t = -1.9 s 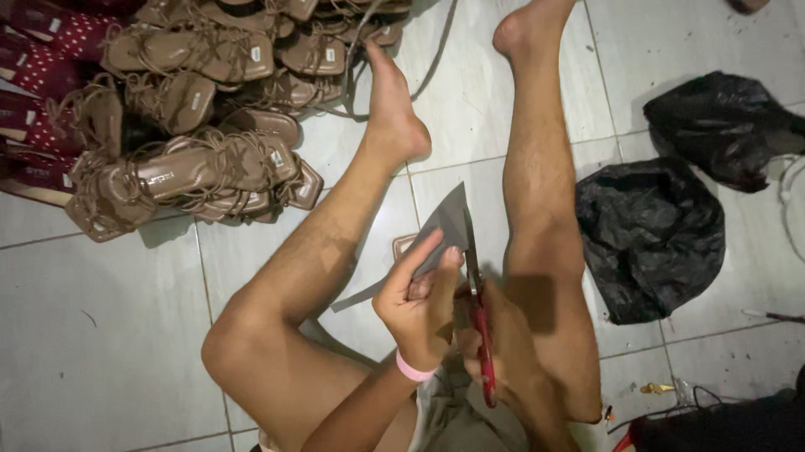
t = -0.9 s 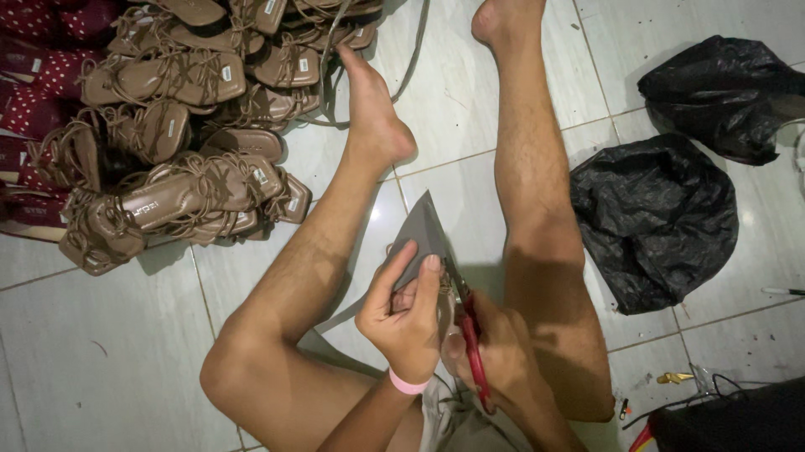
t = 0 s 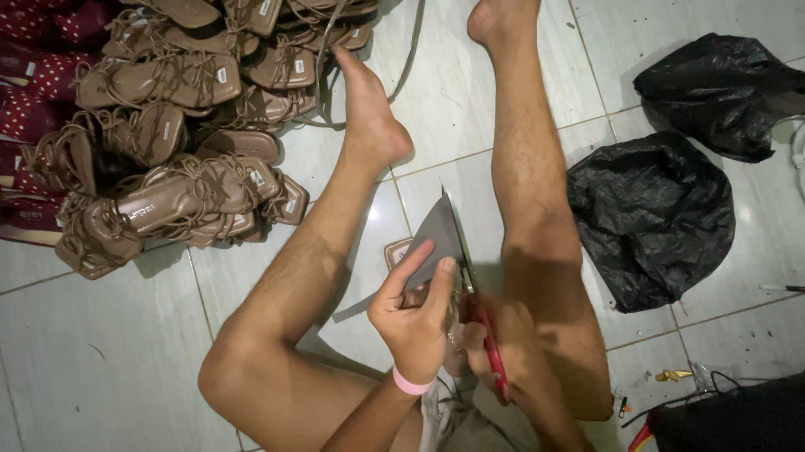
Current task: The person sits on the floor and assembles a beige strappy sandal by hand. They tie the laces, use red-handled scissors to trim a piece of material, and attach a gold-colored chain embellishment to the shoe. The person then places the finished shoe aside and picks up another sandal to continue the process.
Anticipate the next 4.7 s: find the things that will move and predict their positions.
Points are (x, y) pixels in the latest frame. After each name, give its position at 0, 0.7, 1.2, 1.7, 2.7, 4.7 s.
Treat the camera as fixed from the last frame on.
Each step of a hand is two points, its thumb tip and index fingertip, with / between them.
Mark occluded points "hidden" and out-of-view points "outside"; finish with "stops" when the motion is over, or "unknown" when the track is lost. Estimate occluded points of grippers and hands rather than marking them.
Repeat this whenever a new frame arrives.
red-handled scissors: (474, 299) (483, 283) (562, 275) (563, 273) (484, 280) hidden
grey triangular piece of material: (430, 241) (436, 241) (379, 218) (400, 214) (427, 179) (427, 179)
thin grey strips: hidden hidden (474, 209) (474, 209) (445, 204) (422, 219)
left hand: (447, 268)/(434, 243) (451, 260)/(438, 238) (396, 232)/(382, 210) (407, 227)/(402, 205) (427, 217)/(426, 208) (402, 226)/(407, 217)
right hand: (465, 318)/(467, 316) (476, 311)/(475, 306) (584, 275)/(526, 284) (617, 273)/(523, 294) outside unknown

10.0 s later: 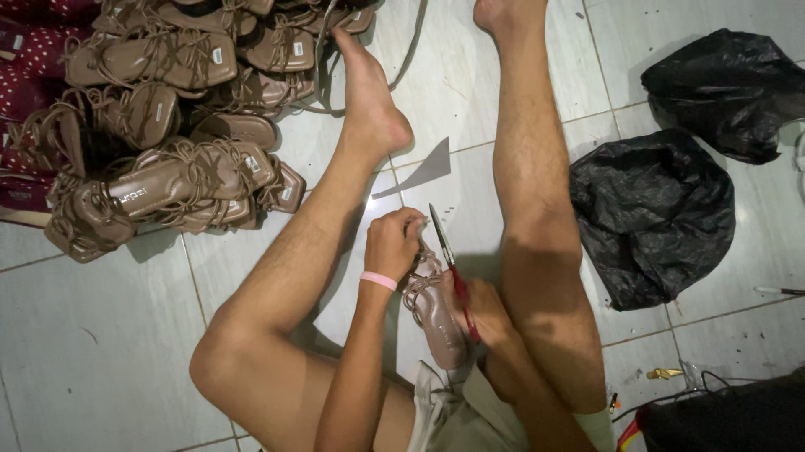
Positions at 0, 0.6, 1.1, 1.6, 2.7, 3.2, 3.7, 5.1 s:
red-handled scissors: (454, 271) (454, 271) (451, 270) (453, 270) (454, 268) (452, 267) (478, 275) hidden
left hand: (416, 222)/(420, 217) (419, 219)/(420, 217) (422, 220)/(422, 217) (423, 221)/(424, 218) (422, 215)/(424, 213) (428, 216)/(428, 215) (417, 220)/(417, 216) (408, 241)/(403, 232)
right hand: (447, 283)/(457, 301) (444, 278)/(447, 291) (444, 276)/(450, 295) (445, 276)/(453, 297) (448, 276)/(452, 293) (446, 278)/(452, 297) (473, 279)/(464, 297) unknown

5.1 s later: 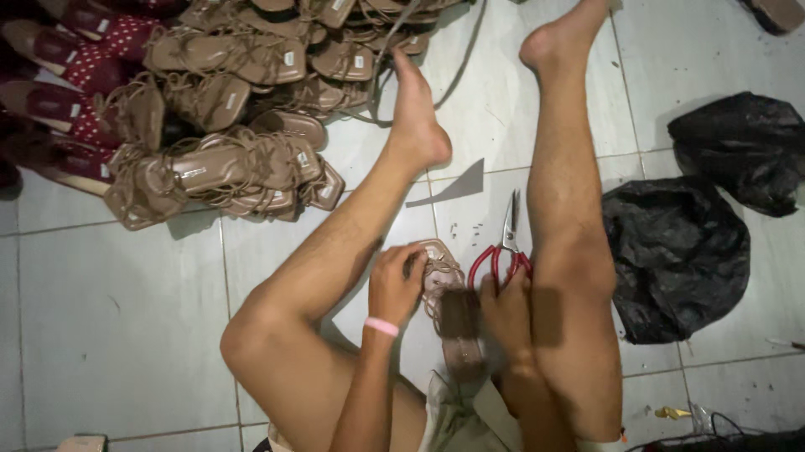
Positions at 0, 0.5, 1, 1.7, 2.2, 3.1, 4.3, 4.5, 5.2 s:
crumpled black plastic bag with handles: (742, 148) (742, 148) (742, 148) (742, 148) (742, 148) (742, 148) (742, 148) (742, 148) (693, 174)
left hand: (423, 257)/(419, 248) (443, 298)/(437, 282) (433, 306)/(431, 290) (434, 307)/(420, 285) (458, 290)/(457, 286) (451, 303)/(448, 299) (412, 290)/(407, 286) (416, 288)/(412, 282) (405, 294)/(402, 291)

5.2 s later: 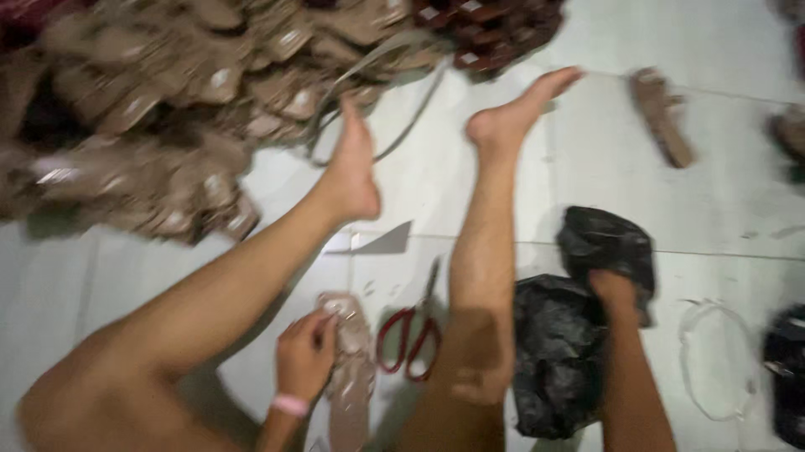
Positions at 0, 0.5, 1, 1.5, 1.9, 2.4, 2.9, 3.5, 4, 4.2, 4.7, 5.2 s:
clear bag of gold metal pieces: hidden hidden (583, 352) (404, 318) (392, 324) (400, 330) (411, 330) (400, 334) (395, 337) (383, 342) (394, 352) (386, 358)
crumpled black plastic bag with handles: (606, 255) (636, 334) (587, 286) (587, 286) (587, 286) (585, 279) (594, 223) stops
left hand: (332, 322)/(329, 319) (386, 321)/(384, 311) (416, 324)/(416, 310) (397, 324)/(396, 300) (383, 322)/(383, 302) (398, 325)/(398, 308) (404, 335)/(402, 316) (384, 333)/(381, 319) (370, 321)/(376, 316) (360, 325)/(364, 319) (373, 341)/(371, 321) (355, 338)/(358, 335)
right hand: (588, 248)/(606, 248) (516, 75)/(527, 67) (622, 339)/(618, 333) (439, 330)/(433, 307) (484, 293)/(485, 283) (572, 268)/(603, 250) (493, 307)/(489, 277) (386, 347)/(389, 329) (385, 343)/(385, 332) (374, 352)/(371, 336) (390, 356)/(385, 343) (384, 360)/(377, 349)

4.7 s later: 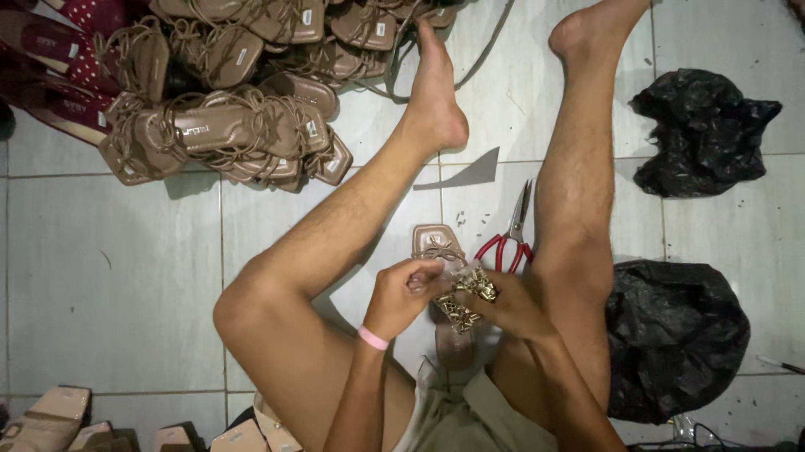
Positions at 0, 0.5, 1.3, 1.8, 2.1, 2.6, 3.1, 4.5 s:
clear bag of gold metal pieces: (465, 295) (458, 301) (448, 299) (463, 292) (462, 295) (459, 298) (461, 290) (458, 311)
left hand: (445, 285)/(441, 267) (426, 284)/(428, 281) (423, 271)/(426, 265) (444, 291)/(439, 267) (435, 279)/(438, 267) (420, 279)/(427, 266) (428, 281)/(437, 270) (442, 286)/(448, 273)
right hand: (462, 299)/(456, 288) (456, 303)/(448, 293) (441, 305)/(436, 289) (461, 295)/(453, 279) (464, 290)/(453, 274) (457, 296)/(448, 284) (450, 296)/(447, 274) (461, 287)/(460, 295)

